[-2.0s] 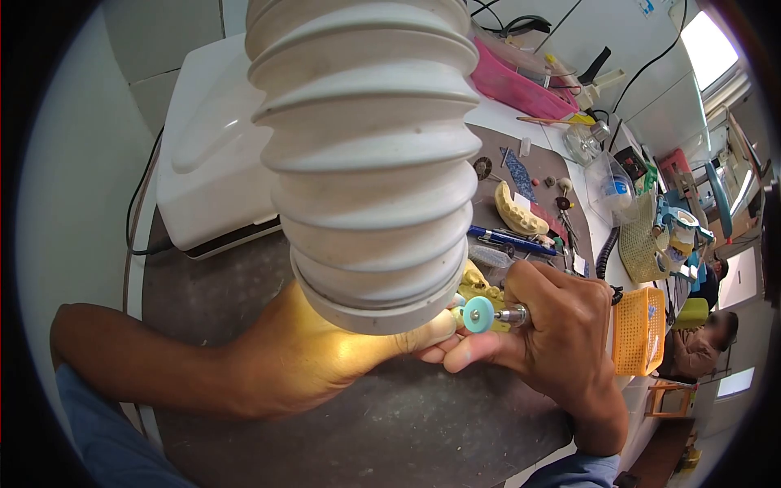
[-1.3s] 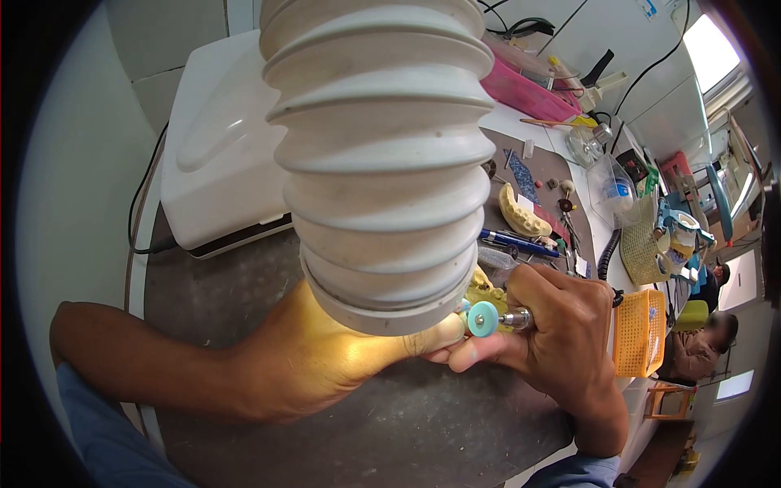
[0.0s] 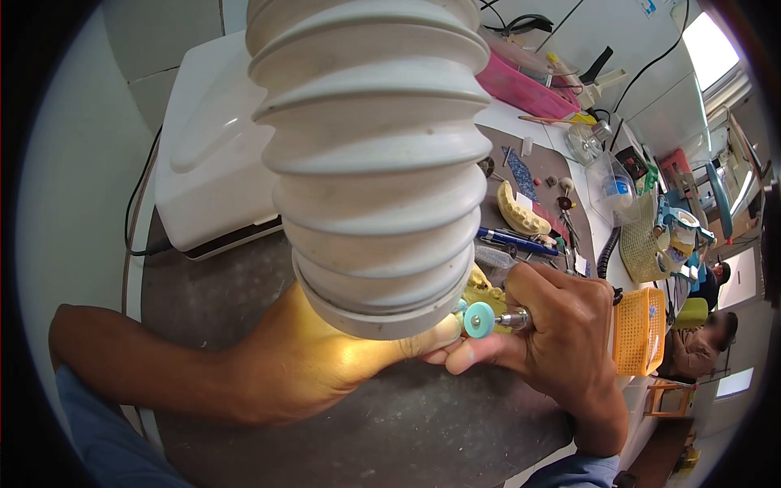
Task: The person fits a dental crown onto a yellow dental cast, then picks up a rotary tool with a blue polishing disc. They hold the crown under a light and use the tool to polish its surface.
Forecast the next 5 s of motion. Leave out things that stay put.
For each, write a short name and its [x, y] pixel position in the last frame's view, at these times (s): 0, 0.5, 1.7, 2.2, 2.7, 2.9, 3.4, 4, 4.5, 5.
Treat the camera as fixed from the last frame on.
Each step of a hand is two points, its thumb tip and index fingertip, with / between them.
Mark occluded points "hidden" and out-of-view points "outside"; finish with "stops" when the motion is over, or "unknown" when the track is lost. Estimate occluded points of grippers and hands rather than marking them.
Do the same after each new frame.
rotary tool with blue polishing disc: [517, 320] [532, 311] [522, 324] [519, 327] [519, 327] [518, 327] [517, 329] [524, 325] [519, 329] [527, 317]
left hand: [445, 330]/[444, 315] [444, 317]/[455, 303] [439, 317]/[451, 309] [449, 327]/[462, 325] [445, 327]/[456, 324] [447, 328]/[459, 321] [446, 326]/[459, 320] [443, 327]/[455, 328] [440, 329]/[449, 321] [444, 320]/[455, 314]

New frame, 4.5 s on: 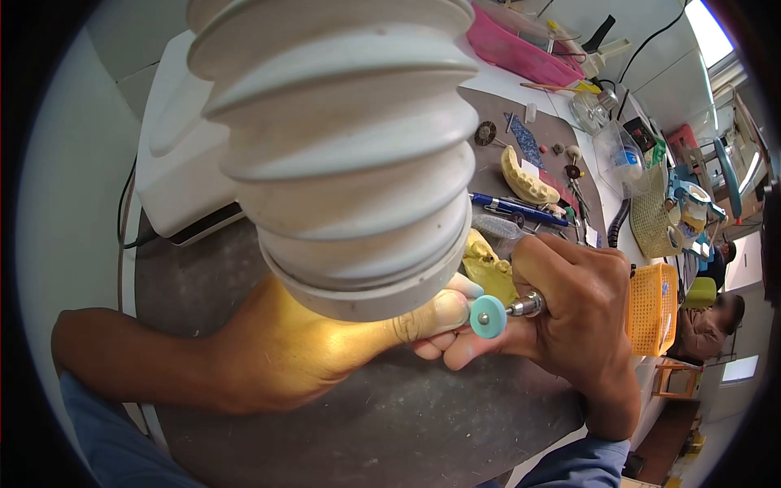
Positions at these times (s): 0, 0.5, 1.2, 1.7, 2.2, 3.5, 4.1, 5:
rotary tool with blue polishing disc: [528, 306] [538, 293] [530, 302] [536, 302] [528, 308] [536, 307] [538, 296] [527, 306]
left hand: [441, 308]/[451, 298] [444, 298]/[457, 290] [445, 307]/[461, 296] [443, 303]/[458, 299] [447, 315]/[463, 298] [448, 315]/[469, 299] [439, 295]/[450, 281] [445, 308]/[456, 299]

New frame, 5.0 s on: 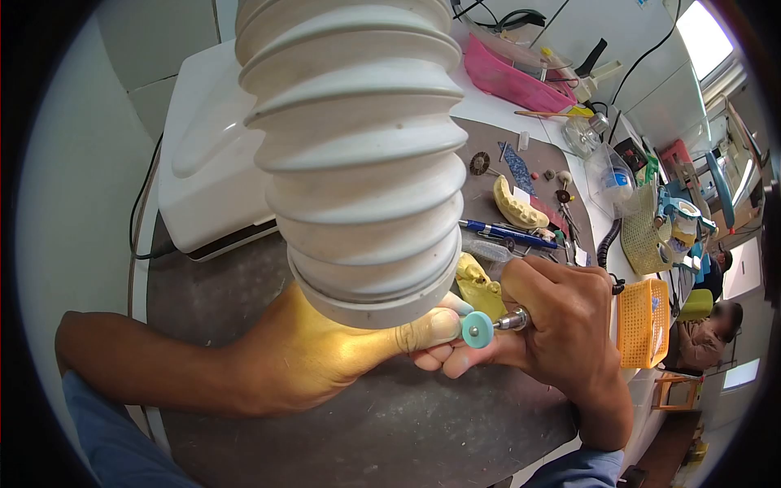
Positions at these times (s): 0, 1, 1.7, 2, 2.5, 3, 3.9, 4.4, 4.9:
rotary tool with blue polishing disc: [515, 321] [524, 312] [523, 315] [521, 315] [525, 312] [522, 317] [521, 315] [519, 313] [586, 323]
small dental crown: [460, 326] [463, 318] [463, 320] [463, 321] [462, 313] [463, 319] [460, 316] [459, 321] [434, 333]
left hand: [441, 321]/[451, 314] [440, 317]/[447, 309] [444, 321]/[453, 306] [443, 319]/[455, 306] [440, 315]/[453, 302] [438, 322]/[452, 312] [440, 318]/[457, 303] [437, 325]/[458, 297] [402, 335]/[413, 319]
right hand: [440, 368]/[521, 307] [446, 355]/[537, 312] [447, 362]/[542, 314] [441, 358]/[534, 311] [446, 353]/[536, 313] [441, 362]/[534, 316] [445, 353]/[533, 313] [441, 357]/[532, 310] [517, 333]/[574, 315]

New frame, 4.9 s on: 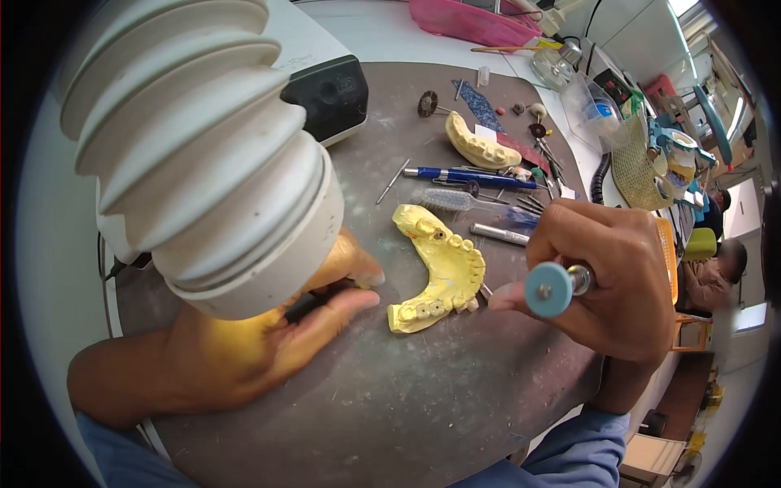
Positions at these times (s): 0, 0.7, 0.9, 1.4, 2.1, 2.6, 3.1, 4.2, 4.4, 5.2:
rotary tool with blue polishing disc: [577, 279] [561, 317] [550, 322] [527, 313] [522, 318] [543, 279] [500, 279] [488, 282] [495, 276] [494, 270]
small dental crown: [379, 310] [355, 326] [355, 326] [355, 326] hidden hidden hidden hidden hidden hidden
small dental crown: [408, 312] [408, 312] [408, 312] [408, 312] [404, 300] [390, 283] [402, 284] [400, 295] [396, 289] [403, 285]
left hand: [352, 314]/[358, 295] [361, 304]/[337, 303] [350, 311]/[331, 312] [380, 326]/[398, 295] [391, 319]/[403, 292] [363, 292]/[382, 272] [369, 291]/[394, 267] [373, 296]/[403, 280] [372, 282]/[395, 275] [366, 295]/[393, 266]
right hand: [490, 298]/[562, 270] [495, 299]/[500, 280] [485, 295]/[489, 270] [466, 318]/[483, 282] [466, 318]/[492, 294] [440, 339]/[515, 274] [413, 343]/[517, 274] [401, 355]/[495, 270] [404, 345]/[507, 270] [402, 336]/[514, 272]

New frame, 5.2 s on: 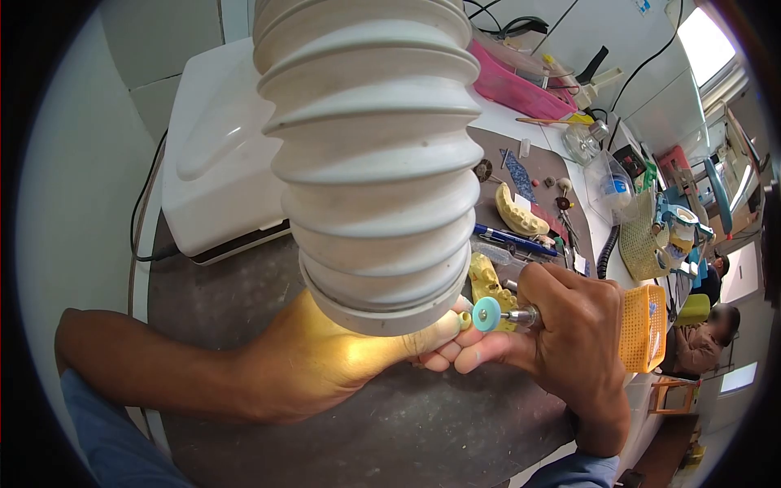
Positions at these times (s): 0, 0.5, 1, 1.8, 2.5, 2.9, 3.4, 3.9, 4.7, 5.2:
right hand: [449, 363]/[540, 320] [448, 369]/[531, 316] [449, 372]/[528, 312] [450, 371]/[541, 324] [454, 373]/[547, 324] [455, 365]/[543, 321] [454, 366]/[527, 315] [455, 369]/[533, 318] [455, 366]/[531, 312] [465, 355]/[531, 314]

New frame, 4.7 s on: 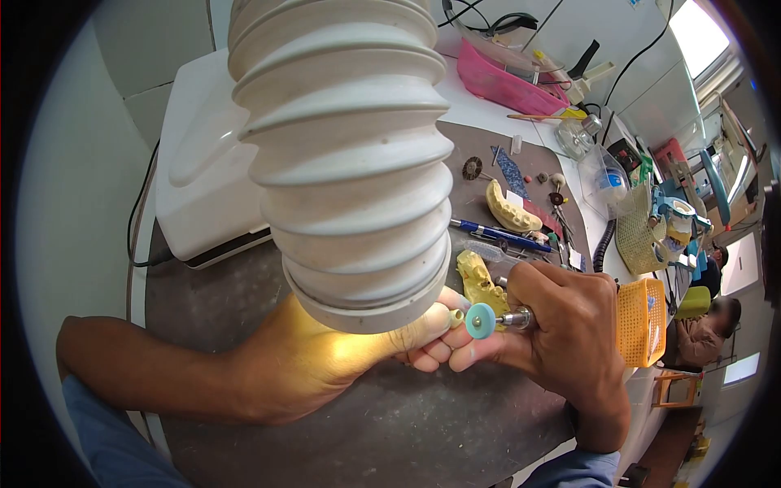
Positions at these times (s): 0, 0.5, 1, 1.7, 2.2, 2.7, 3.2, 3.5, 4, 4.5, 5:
small dental crown: [455, 317] [452, 316] [451, 321] [454, 330] [454, 332] [451, 336] [457, 337] [456, 343] [455, 346] [456, 347] hidden
left hand: [436, 317]/[456, 301] [436, 315]/[451, 304] [437, 325]/[451, 312] [444, 321]/[460, 319] [443, 328]/[455, 326] [442, 334]/[451, 327] [445, 335]/[454, 328] [444, 337]/[447, 335] [446, 343]/[443, 342] [443, 345]/[440, 343] [423, 321]/[423, 315]
right hand: [447, 364]/[523, 308] [456, 353]/[523, 311] [466, 330]/[526, 312] [446, 358]/[517, 312] [446, 358]/[517, 311] [443, 365]/[507, 309] [452, 364]/[543, 319] [453, 371]/[542, 318] unknown

